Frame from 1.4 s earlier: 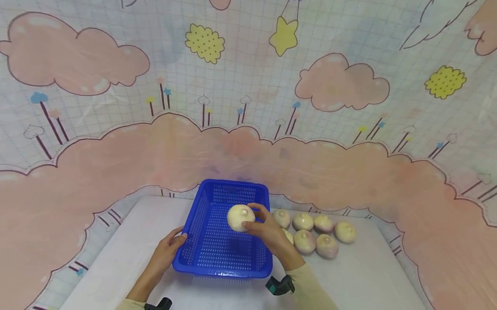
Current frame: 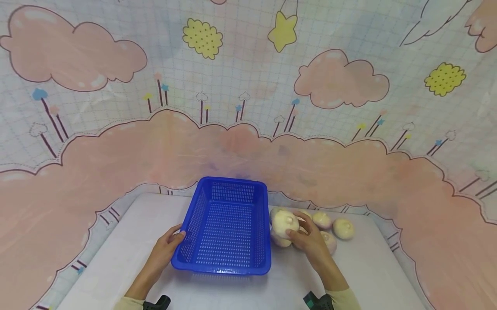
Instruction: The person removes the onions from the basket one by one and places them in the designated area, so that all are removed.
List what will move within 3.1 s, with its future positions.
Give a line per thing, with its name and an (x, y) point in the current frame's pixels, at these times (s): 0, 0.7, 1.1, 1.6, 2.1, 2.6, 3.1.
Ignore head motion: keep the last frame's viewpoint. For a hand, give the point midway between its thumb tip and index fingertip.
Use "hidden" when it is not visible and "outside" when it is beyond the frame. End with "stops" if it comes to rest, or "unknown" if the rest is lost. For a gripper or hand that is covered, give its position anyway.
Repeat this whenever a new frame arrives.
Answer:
pale white onion: (285, 224) (303, 228) (316, 225) (337, 234) (349, 243) (350, 250) (348, 251)
right hand: (284, 222) (302, 225) (316, 223) (337, 232) (349, 242) (351, 247) (348, 246)

